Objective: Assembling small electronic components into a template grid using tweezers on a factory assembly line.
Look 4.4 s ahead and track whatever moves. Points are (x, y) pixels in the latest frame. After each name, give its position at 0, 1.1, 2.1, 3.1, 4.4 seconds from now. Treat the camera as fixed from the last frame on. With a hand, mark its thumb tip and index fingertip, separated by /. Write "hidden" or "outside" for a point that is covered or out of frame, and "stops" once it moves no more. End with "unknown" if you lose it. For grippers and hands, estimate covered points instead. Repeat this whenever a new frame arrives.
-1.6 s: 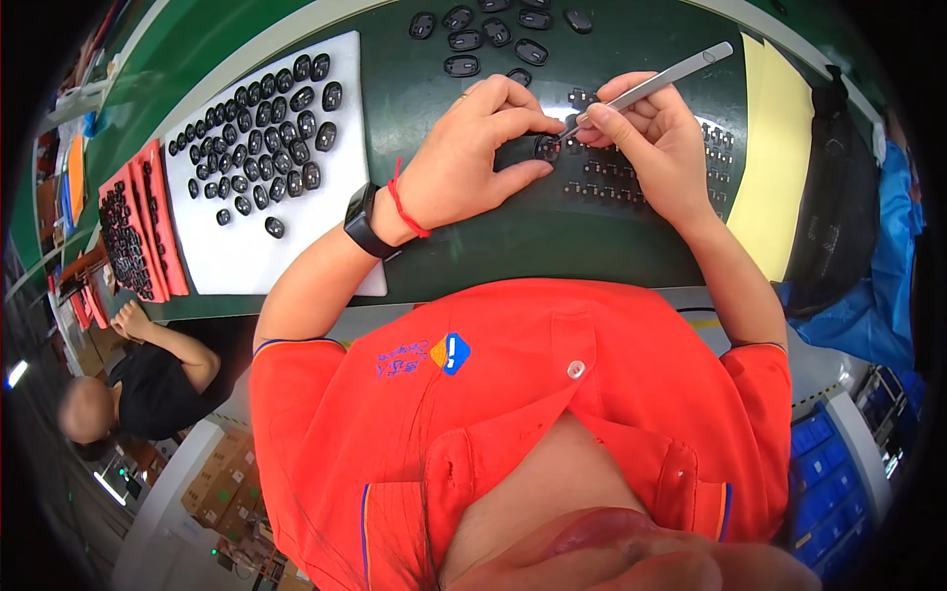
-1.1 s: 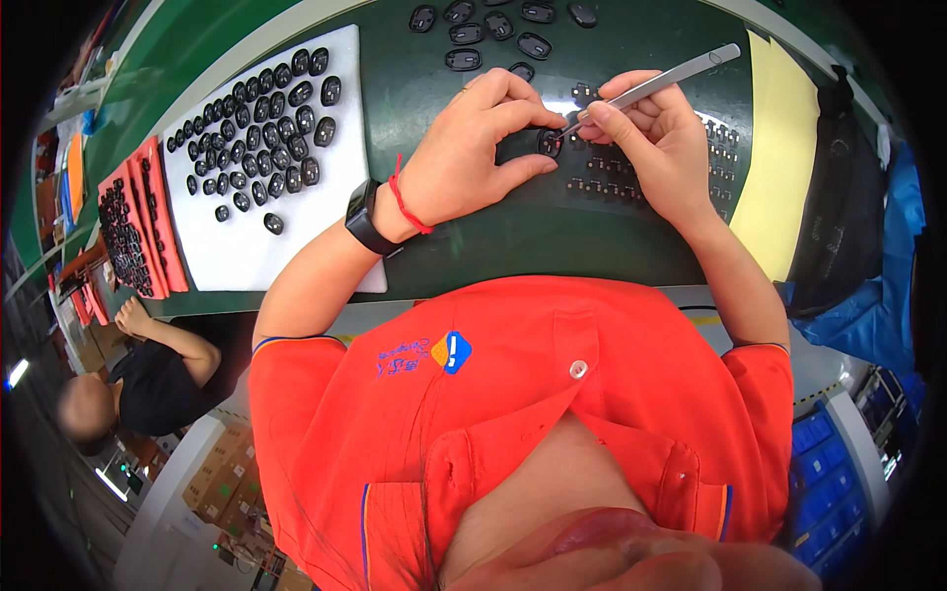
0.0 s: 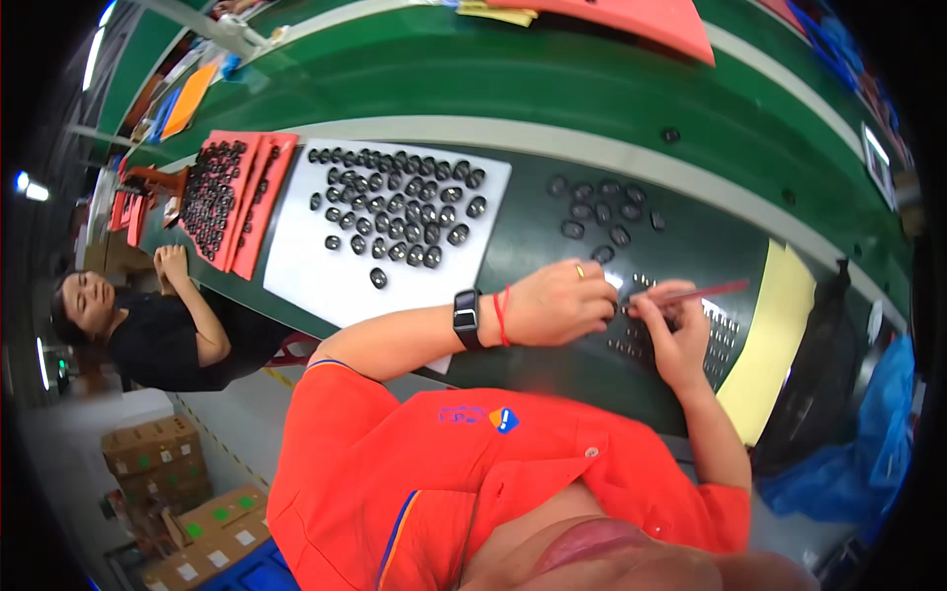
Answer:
metal tweezers: (687, 295) (707, 300) (699, 292) (696, 281) (701, 281)
black oval plastic shell: (670, 134) (670, 134) (670, 134) (670, 134) (584, 313)
left hand: (600, 326)/(609, 313) (399, 207)/(393, 204) (455, 195)/(448, 173) (574, 162)/(574, 136) (597, 328)/(628, 296)
right hand: (647, 301)/(654, 291) (674, 300)/(678, 286) (675, 293)/(680, 282) (665, 294)/(669, 279) (667, 291)/(669, 278)

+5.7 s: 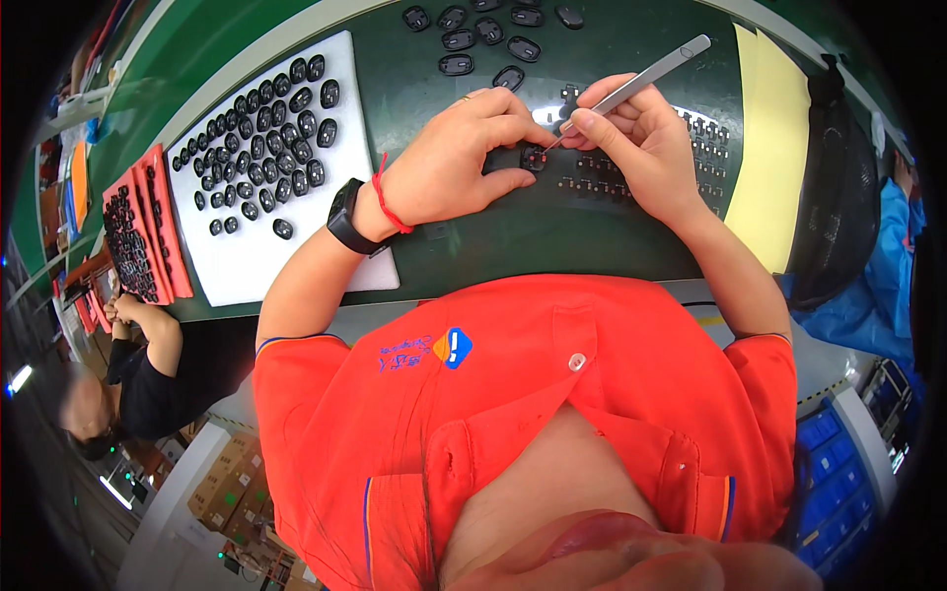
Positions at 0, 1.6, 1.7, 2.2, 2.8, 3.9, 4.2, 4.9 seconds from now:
metal tweezers: (627, 92) (636, 107) (636, 108) (638, 126) (634, 105) (634, 102) (633, 99) (643, 100)
left hand: (524, 176)/(551, 143) (527, 177)/(550, 129) (528, 177)/(547, 131) (521, 177)/(525, 162) (524, 174)/(529, 155) (534, 170)/(542, 149) (400, 154)/(395, 142) (289, 91)/(280, 75)
right hand: (586, 115)/(583, 98) (578, 136)/(579, 117) (578, 137)/(579, 118) (583, 145)/(579, 128) (589, 136)/(586, 120) (587, 130)/(581, 114) (602, 113)/(595, 98) (611, 117)/(605, 99)

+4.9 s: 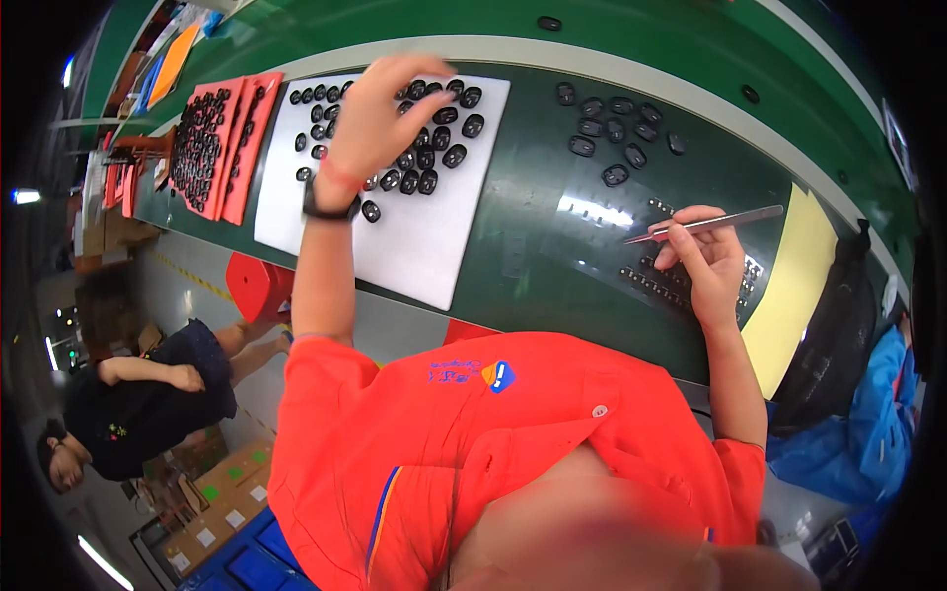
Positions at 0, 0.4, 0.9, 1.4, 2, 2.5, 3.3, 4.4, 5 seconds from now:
metal tweezers: (706, 225) (729, 211) (739, 206) (736, 206) (735, 205) (728, 211) (711, 211) (713, 227) (713, 226)
black oval plastic shell: (549, 24) (579, 73) (613, 148) (640, 228) (635, 227) (632, 229) (640, 227) stops
left hand: (443, 94)/(443, 77) (538, 22)/(527, 10) (607, 242)/(634, 234) (615, 243)/(638, 228) (615, 245)/(635, 226) (604, 248)/(625, 222) (607, 246)/(630, 221) (612, 242)/(628, 220) (609, 241)/(621, 232)
right hand: (678, 230)/(678, 215) (696, 213)/(698, 199) (703, 200)/(707, 185) (704, 201)/(704, 189) (705, 201)/(705, 188) (709, 210)/(704, 196) (675, 216)/(675, 202) (667, 232)/(670, 219) (677, 232)/(676, 218)

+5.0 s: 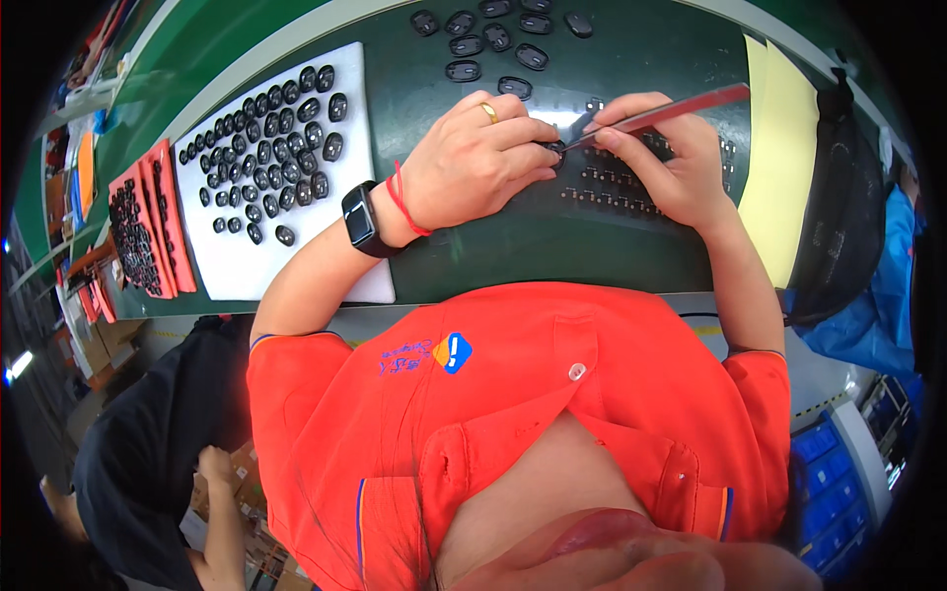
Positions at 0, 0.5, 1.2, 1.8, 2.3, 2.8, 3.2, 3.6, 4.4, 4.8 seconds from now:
metal tweezers: (658, 114) (683, 98) (666, 83) (676, 88) (692, 79) (687, 80) (690, 78) (695, 78) (663, 99) (661, 100)
black oval plastic shell: (553, 151) (396, 108) hidden hidden hidden hidden hidden hidden hidden hidden
black oval plastic shell: hidden outside outside outside (556, 142) stops
left hand: (540, 167)/(549, 154) (402, 133)/(398, 122) (249, 70)/(240, 63) outside (561, 170)/(570, 110) (566, 172)/(577, 102) (574, 167)/(588, 99) (559, 168)/(578, 102) (549, 165)/(568, 126) (552, 168)/(562, 128)
right hand: (616, 134)/(610, 118) (650, 103)/(643, 83) (639, 91)/(629, 78) (630, 106)/(631, 86) (650, 87)/(649, 67) (652, 85)/(650, 72) (655, 86)/(650, 66) (678, 77)/(668, 65) (617, 117)/(616, 97) (616, 116)/(615, 97)

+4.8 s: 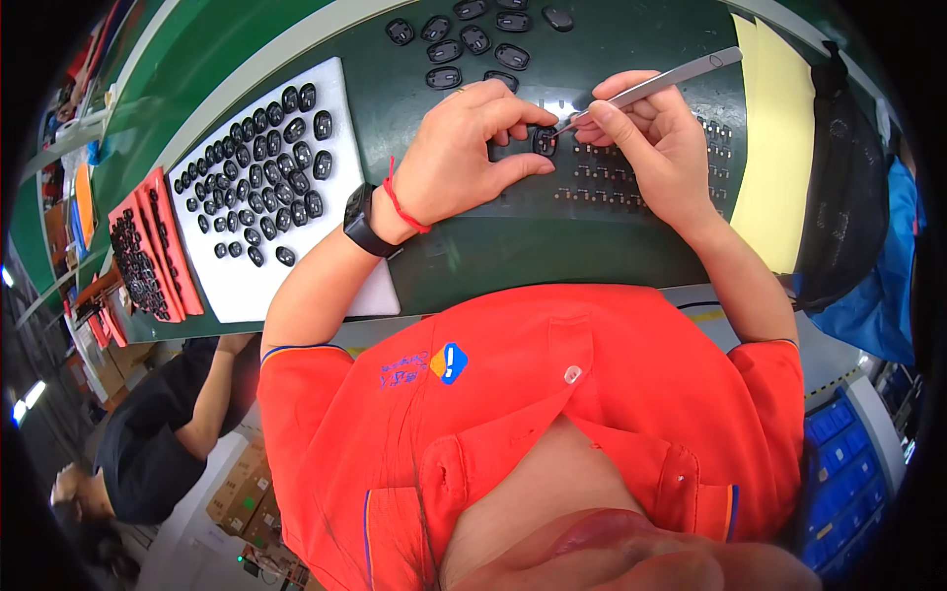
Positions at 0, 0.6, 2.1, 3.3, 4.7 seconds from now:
metal tweezers: (648, 89) (649, 90) (677, 70) (648, 76) (651, 82)
black oval plastic shell: outside outside outside outside (561, 122)
left hand: (543, 167)/(549, 126) (543, 167)/(548, 126) (551, 166)/(542, 154) outside (553, 153)/(551, 123)
right hand: (603, 109)/(601, 89) (600, 112)/(598, 92) (636, 77)/(627, 57) (616, 95)/(609, 77) (627, 90)/(620, 72)

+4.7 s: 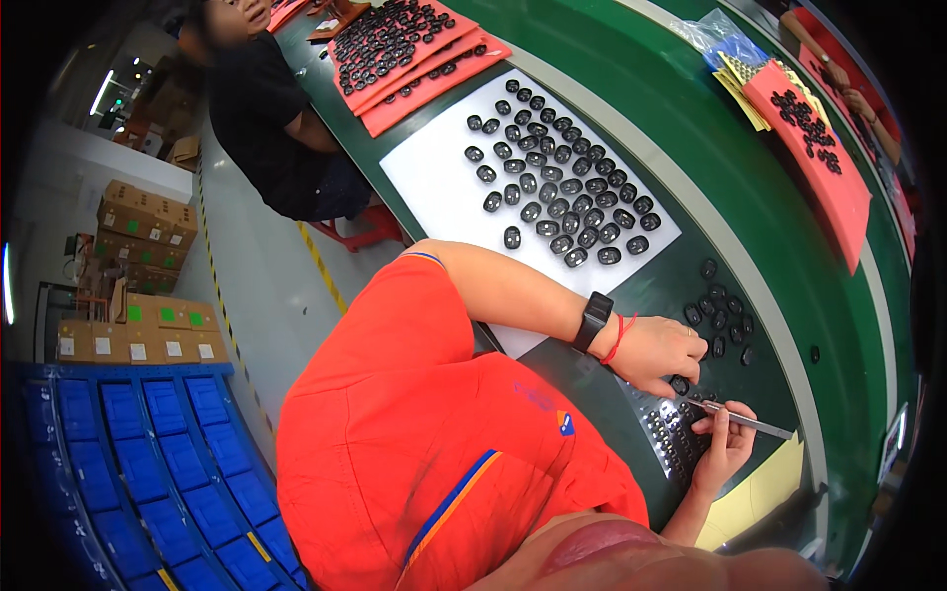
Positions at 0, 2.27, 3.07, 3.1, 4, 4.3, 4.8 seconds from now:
right hand: (724, 410)/(730, 399) (727, 408)/(734, 399) (719, 402)/(725, 393) (718, 402)/(724, 393) (713, 403)/(720, 395) (708, 405)/(718, 397) (698, 410)/(707, 401)

